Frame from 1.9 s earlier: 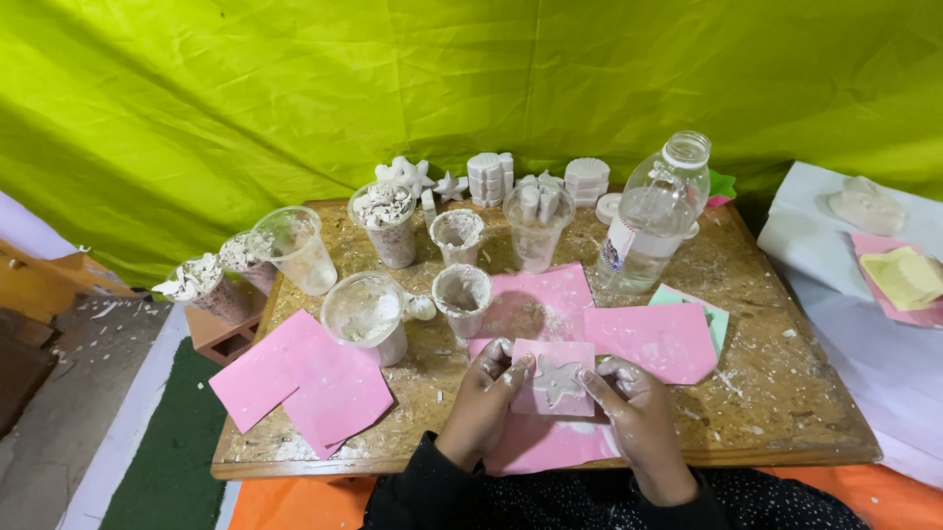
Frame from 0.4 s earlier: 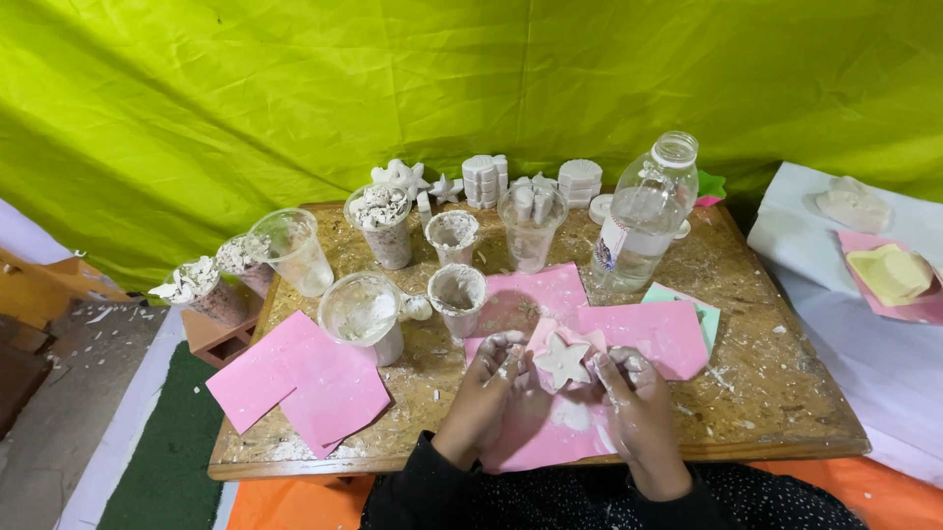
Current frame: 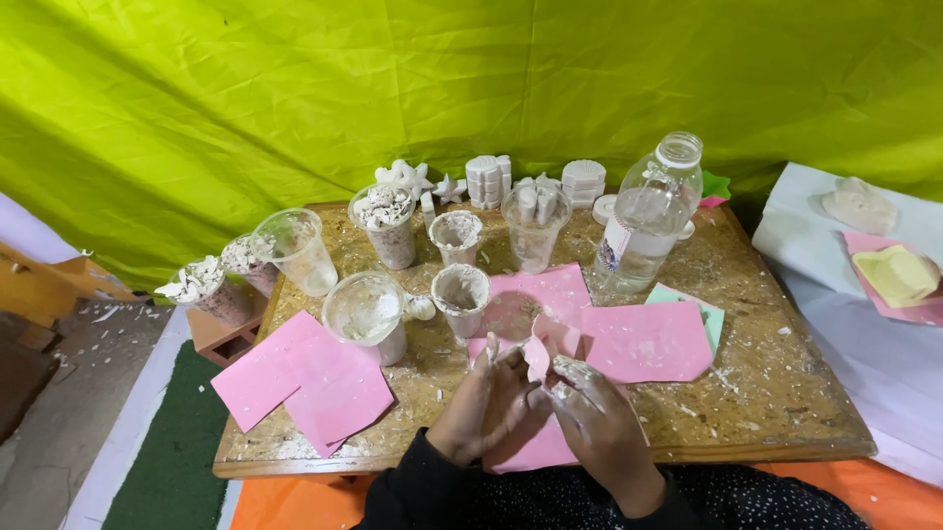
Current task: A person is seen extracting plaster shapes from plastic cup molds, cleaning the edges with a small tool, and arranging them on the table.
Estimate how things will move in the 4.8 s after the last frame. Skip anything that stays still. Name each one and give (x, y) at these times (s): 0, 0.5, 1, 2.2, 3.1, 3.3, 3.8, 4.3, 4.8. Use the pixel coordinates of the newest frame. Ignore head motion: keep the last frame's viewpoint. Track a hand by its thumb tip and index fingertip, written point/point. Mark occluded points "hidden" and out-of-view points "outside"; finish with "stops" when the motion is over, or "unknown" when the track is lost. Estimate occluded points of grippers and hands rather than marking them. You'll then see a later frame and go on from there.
pink silicone star mold: (548, 350) (541, 359) (549, 366) (610, 350) (671, 362) (707, 352) (759, 352) stops
white plaster star: (549, 373) (531, 388) (541, 389) (529, 372) stops
left hand: (491, 335)/(549, 336) (495, 338)/(516, 364) (519, 358)/(546, 358) (523, 361)/(539, 346) (519, 362)/(526, 344) (521, 361)/(533, 342) (521, 364)/(525, 345) (522, 365)/(530, 346) (529, 370)/(538, 351)
right hand: (556, 404)/(561, 388) (561, 400)/(563, 392) (575, 394)/(574, 370) (605, 363)/(662, 343) (672, 359)/(724, 349) (714, 366)/(737, 322) (774, 358)/(803, 342) (805, 360)/(829, 359) (568, 359)/(588, 310)

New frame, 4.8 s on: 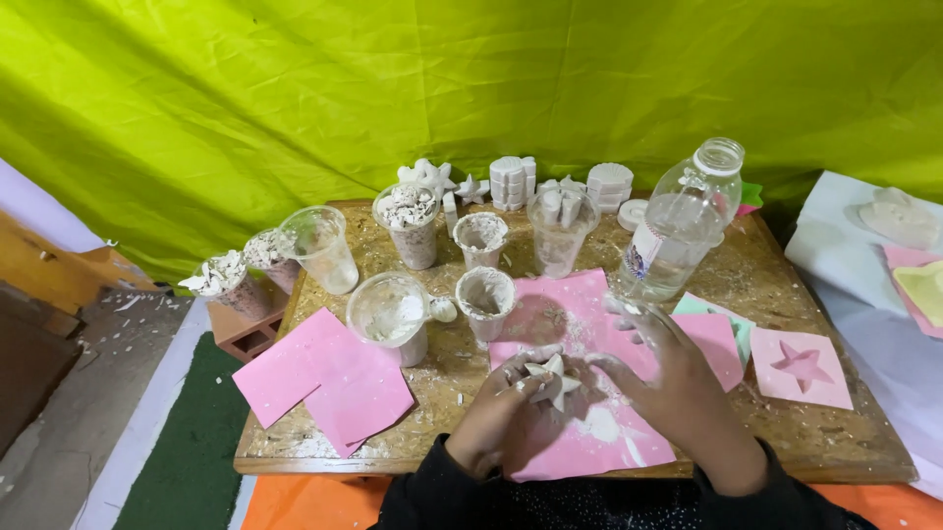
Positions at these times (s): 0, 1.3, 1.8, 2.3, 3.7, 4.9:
white plaster star: (553, 380) (548, 383) (550, 384) (543, 373) (548, 374) (540, 354)
small plaster-coated cup: (486, 302) (527, 243) (527, 233) (539, 249) (527, 234) (540, 241)
clear plastic cup: (560, 233) (573, 204) (590, 218) stops
left hand: (556, 376)/(564, 356) (550, 374)/(559, 361) (549, 376)/(556, 361) (547, 367)/(559, 353) (549, 369)/(554, 363) (537, 353)/(545, 333)
right hand: (596, 365)/(616, 316) (508, 271)/(549, 208) (515, 255)/(557, 200) (530, 281)/(563, 217) (510, 253)/(545, 189) (581, 284)/(630, 225)

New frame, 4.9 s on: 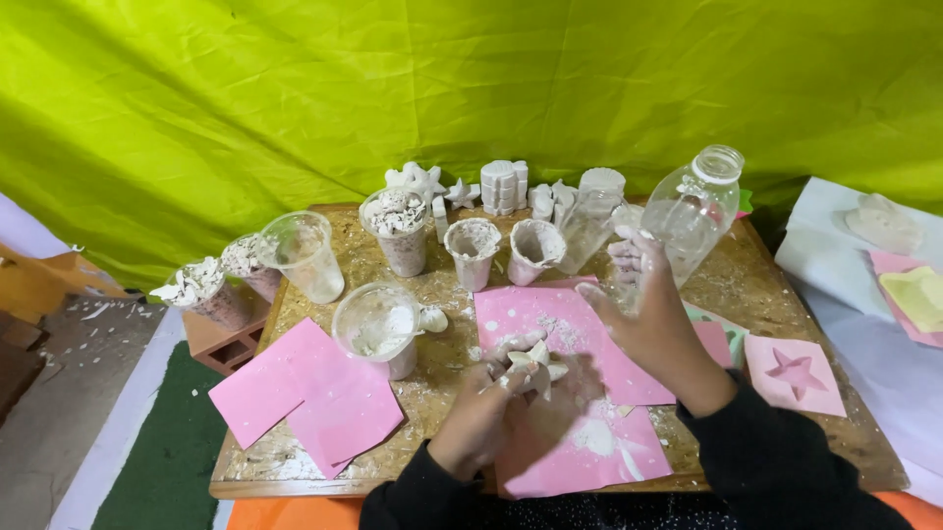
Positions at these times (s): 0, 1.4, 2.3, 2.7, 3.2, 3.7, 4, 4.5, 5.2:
white plaster star: (536, 368) (559, 321) (555, 326) (556, 332) (568, 343) (572, 349) stops
pink sheet with clipped corners: (704, 347) (668, 361) (698, 360) (696, 359) (690, 354) stops
small wooden stick: (625, 411) (625, 411) (625, 411) (634, 400) (649, 357) (595, 367) (591, 371) (594, 369) (591, 377)
left hand: (534, 367)/(541, 345) (540, 301)/(586, 306) (535, 299)/(571, 310) (534, 301)/(575, 303) (548, 311)/(575, 319) (556, 308)/(599, 325) stops
right hand: (580, 295)/(629, 234) (621, 402)/(617, 346) (656, 418)/(648, 406) (650, 406)/(645, 403) (663, 377)/(683, 371) (604, 400)/(618, 381) (607, 401)/(616, 378) stops

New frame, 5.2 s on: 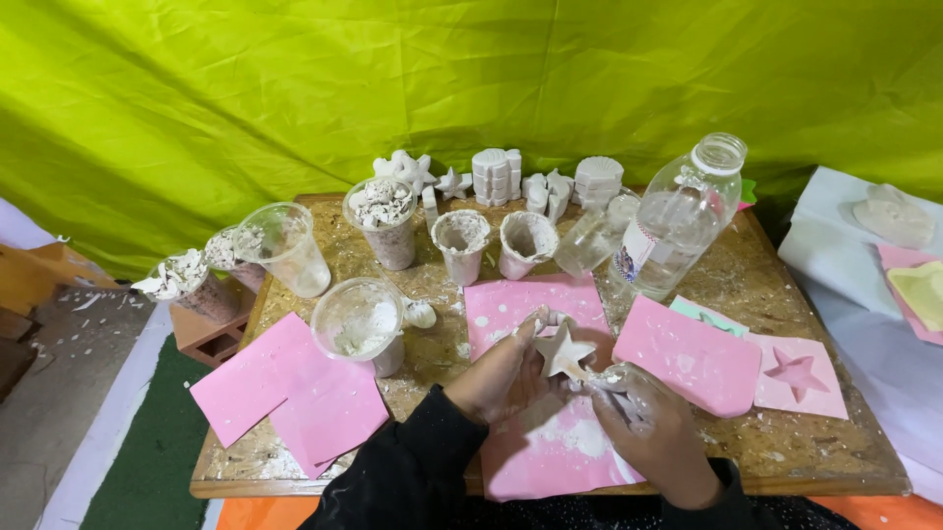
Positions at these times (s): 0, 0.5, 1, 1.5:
small wooden stick: (585, 375) (585, 360) (595, 354) (589, 367)

